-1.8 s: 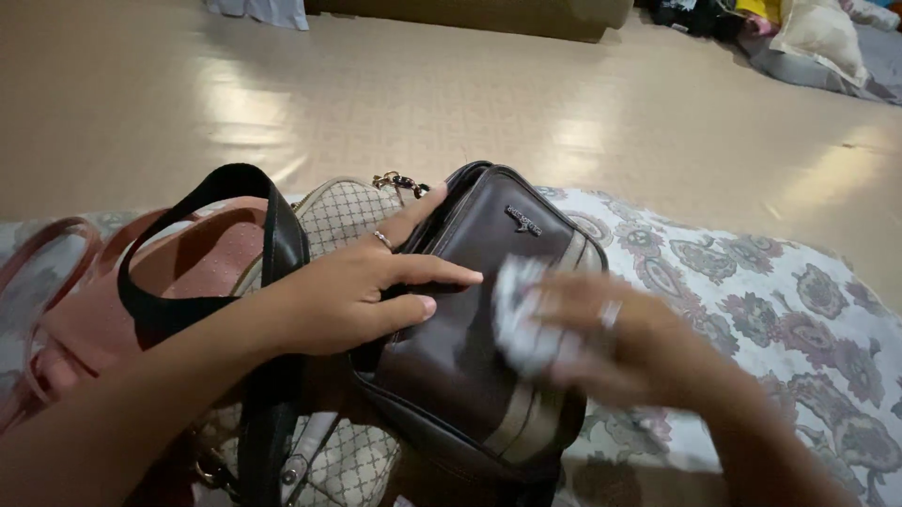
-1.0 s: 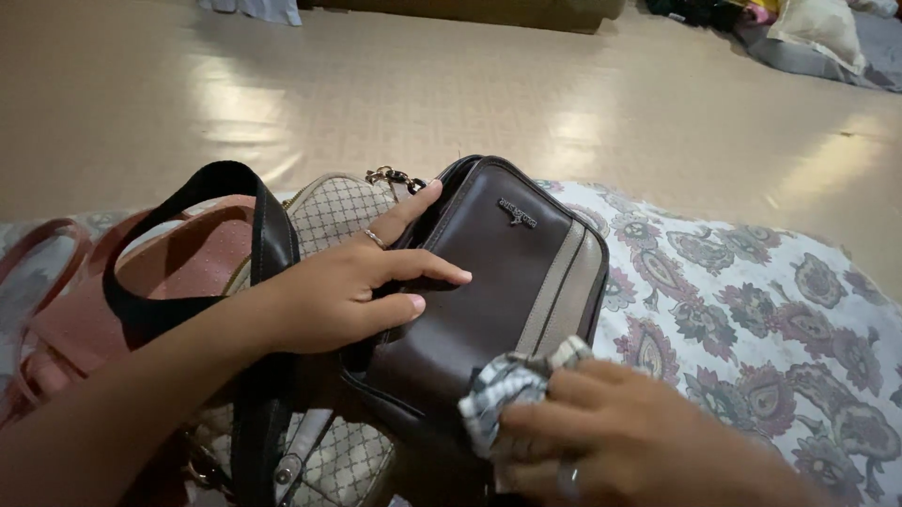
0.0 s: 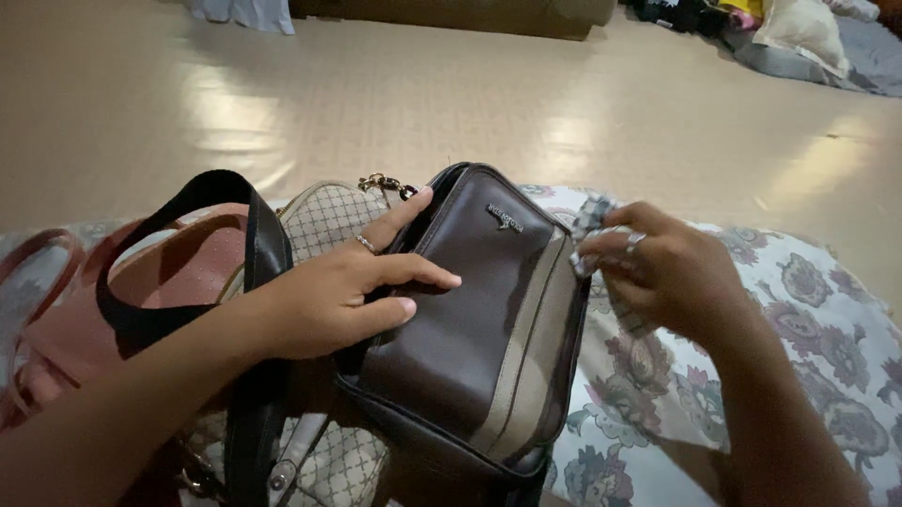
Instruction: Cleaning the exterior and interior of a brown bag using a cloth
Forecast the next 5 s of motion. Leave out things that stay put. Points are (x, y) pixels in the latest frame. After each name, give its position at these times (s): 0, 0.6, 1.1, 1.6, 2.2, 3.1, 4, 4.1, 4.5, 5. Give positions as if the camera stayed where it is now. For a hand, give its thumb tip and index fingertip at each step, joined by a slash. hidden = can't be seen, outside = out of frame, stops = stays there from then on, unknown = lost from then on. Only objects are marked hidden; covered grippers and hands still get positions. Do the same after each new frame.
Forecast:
checkered cloth: (595, 237) (591, 225) (593, 257) (542, 346) (528, 371) (510, 378) (562, 250) (534, 293) (580, 221) (536, 254)
right hand: (605, 270)/(583, 259) (593, 259)/(579, 243) (599, 282)/(581, 266) (550, 386)/(542, 395) (539, 454)/(526, 444) (521, 463)/(499, 450) (558, 293)/(552, 296) (536, 350)/(532, 350) (569, 260)/(564, 246) (532, 308)/(522, 299)

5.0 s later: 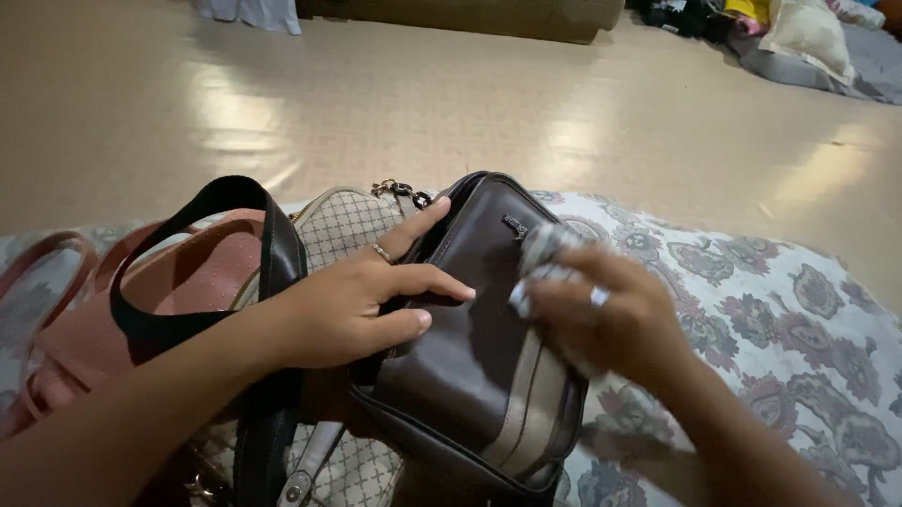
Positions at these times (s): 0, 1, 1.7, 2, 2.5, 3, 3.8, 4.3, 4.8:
brown leather bag with beige stripes: (474, 331) (481, 320) (497, 321) (508, 315) (473, 342) (452, 332) (490, 329) (488, 332) (487, 352)
checkered cloth: (544, 261) (540, 357) (666, 205) (688, 198) (537, 276) (531, 275) (474, 344) (479, 315) (442, 240)
left hand: (421, 324)/(462, 301) (420, 319)/(442, 217) (428, 319)/(463, 237) (364, 288)/(381, 227) (298, 332)/(333, 378) (389, 227)/(402, 207) (421, 272)/(441, 225) (422, 274)/(439, 228) (416, 273)/(445, 253)
right hand: (539, 314)/(530, 305) (564, 386)/(551, 385) (666, 212)/(666, 189) (682, 227)/(688, 198) (531, 345)/(505, 308) (534, 336)/(511, 298) (497, 396)/(467, 370) (505, 367)/(473, 338) (464, 296)/(432, 297)

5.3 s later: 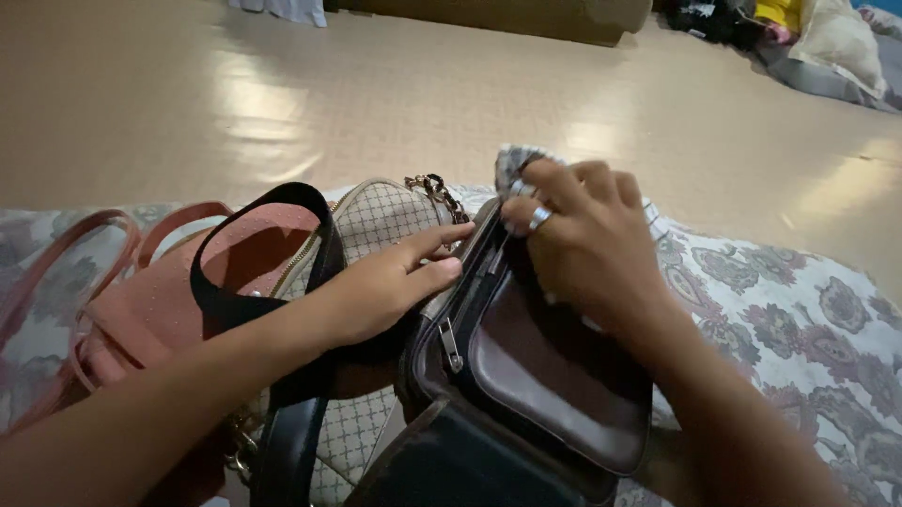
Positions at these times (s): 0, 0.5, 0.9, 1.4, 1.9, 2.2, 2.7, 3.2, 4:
brown leather bag with beige stripes: (524, 345) (528, 340) (533, 342) (530, 342) (529, 336) (538, 276) (514, 319) (526, 316) (529, 332)
checkered cloth: (524, 175) (524, 175) (570, 246) (638, 285) (683, 356) (509, 328) (563, 359) (563, 369) (615, 368)
left hand: (456, 266)/(471, 230) (459, 267)/(475, 231) (468, 273)/(472, 230) (468, 273)/(468, 227) (446, 304)/(457, 236) (433, 308)/(458, 250) (440, 317)/(474, 271) (452, 337)/(472, 269) (439, 339)/(469, 270)
right hand: (516, 235)/(503, 221) (523, 230)/(511, 221) (574, 196)/(551, 186) (634, 235)/(610, 224) (684, 334)/(667, 308) (484, 423)/(466, 394) (560, 458)/(526, 441) (573, 450)/(515, 423) (649, 412)/(625, 420)

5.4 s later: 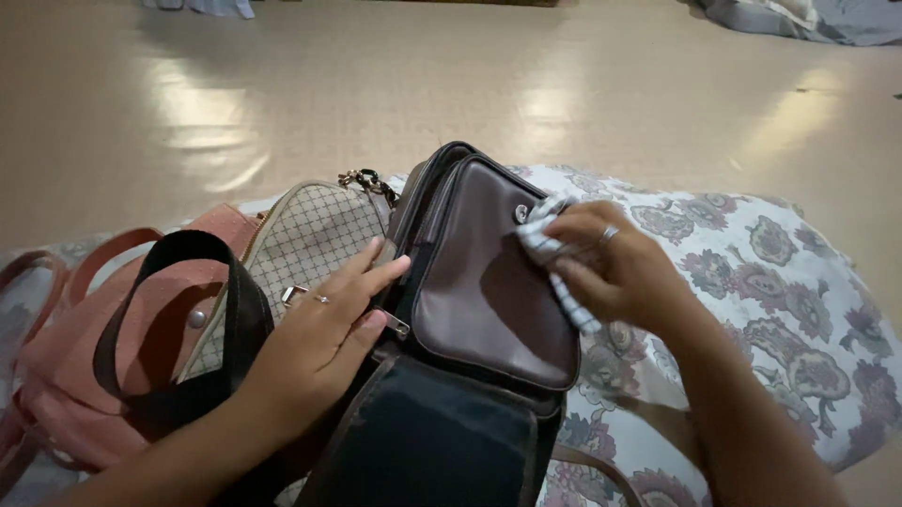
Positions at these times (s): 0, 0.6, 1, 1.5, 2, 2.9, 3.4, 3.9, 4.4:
checkered cloth: (552, 251) (566, 239) (546, 264) (549, 343) (512, 303) (489, 278) (495, 278) (491, 259) (498, 258)
left hand: (379, 319)/(400, 266) (380, 323)/(416, 295) (380, 324)/(412, 300) (382, 326)/(412, 303) (381, 324)/(408, 304) (383, 329)/(407, 302) (385, 330)/(409, 309) (383, 326)/(403, 292) (380, 328)/(393, 272)
right hand: (561, 280)/(541, 246) (582, 249)/(560, 220) (572, 289)/(543, 277) (583, 368)/(547, 370) (542, 344)/(504, 326) (477, 363)/(454, 341) (473, 355)/(438, 312) (479, 306)/(448, 262) (493, 320)/(462, 264)

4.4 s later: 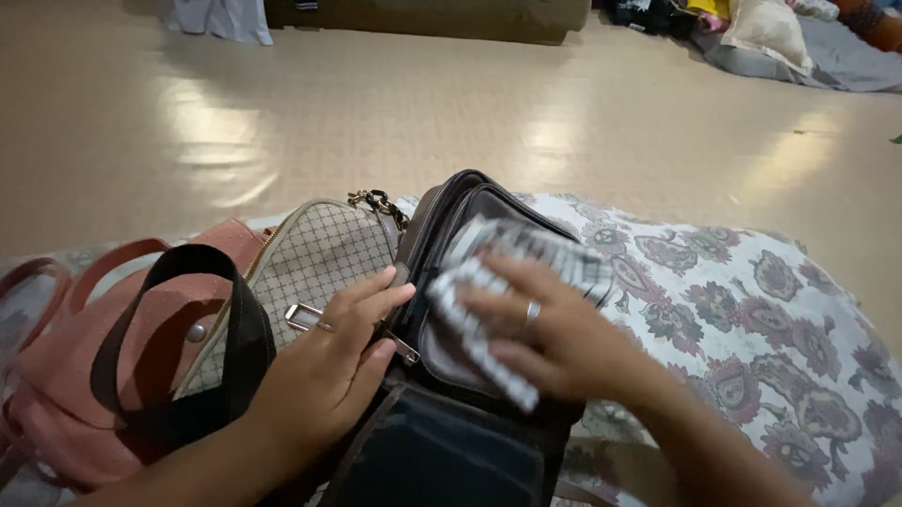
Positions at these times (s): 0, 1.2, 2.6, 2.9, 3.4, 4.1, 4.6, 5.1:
brown leather bag with beige stripes: (465, 331) (477, 315) (484, 320) (481, 269) (481, 325) (490, 321) (488, 325) (469, 313)
checkered cloth: (505, 282) (537, 332) (564, 242) (497, 331) (520, 242) (584, 246) (607, 263) (641, 336)
left hand: (386, 350)/(401, 293) (386, 346)/(407, 294) (388, 351)/(424, 298) (381, 354)/(416, 298) (389, 351)/(417, 292) (365, 501)/(441, 439) (401, 414)/(406, 402) (371, 324)/(378, 338)
right hand: (498, 343)/(469, 287) (549, 456)/(495, 372) (562, 299)/(544, 228) (491, 407)/(450, 363) (523, 258)/(516, 205) (575, 244)/(567, 205) (587, 248)/(576, 224) (606, 283)/(589, 271)

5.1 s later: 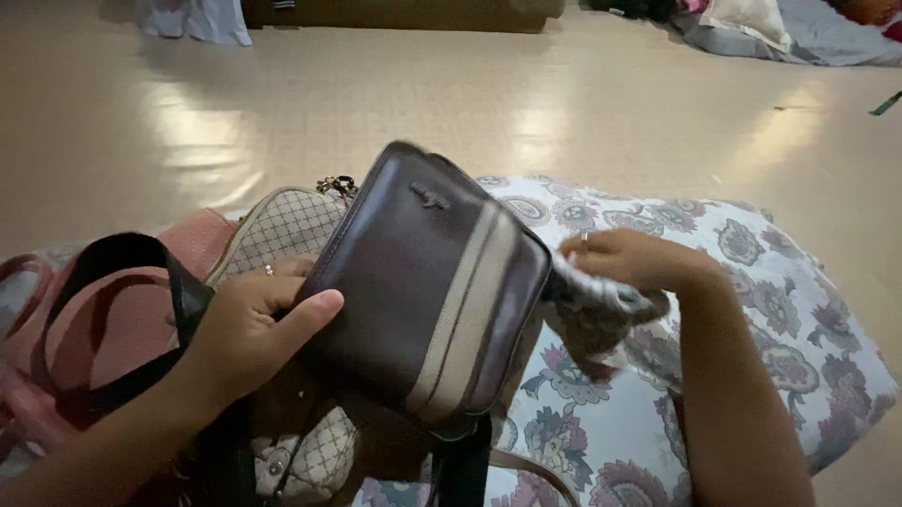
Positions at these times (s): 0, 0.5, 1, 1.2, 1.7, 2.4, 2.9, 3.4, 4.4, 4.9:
brown leather bag with beige stripes: (426, 289) (440, 294) (436, 305) (437, 305) (427, 291) (403, 294) (408, 297) (389, 230) (377, 283) (406, 272)
checkered cloth: (599, 307) (569, 375) (569, 375) (569, 375) (589, 381) (490, 258) (505, 243) (334, 308) (407, 297) (395, 346)
left hand: (330, 303)/(341, 317) (376, 346)/(354, 252) (373, 346)/(353, 242) (373, 394)/(372, 278) (378, 421)/(412, 343) (342, 348)/(370, 334) (341, 351)/(370, 337) (375, 404)/(308, 256) (367, 378)/(398, 341) (363, 337)/(378, 275)
right hand: (571, 261)/(558, 251) (544, 205)/(526, 184) (506, 218)/(504, 213) (517, 220)/(522, 203) (562, 354)/(560, 328) (590, 199)/(517, 205) (600, 222)/(590, 189) (563, 250)/(547, 206) (502, 329)/(439, 291) (452, 370)/(418, 322)

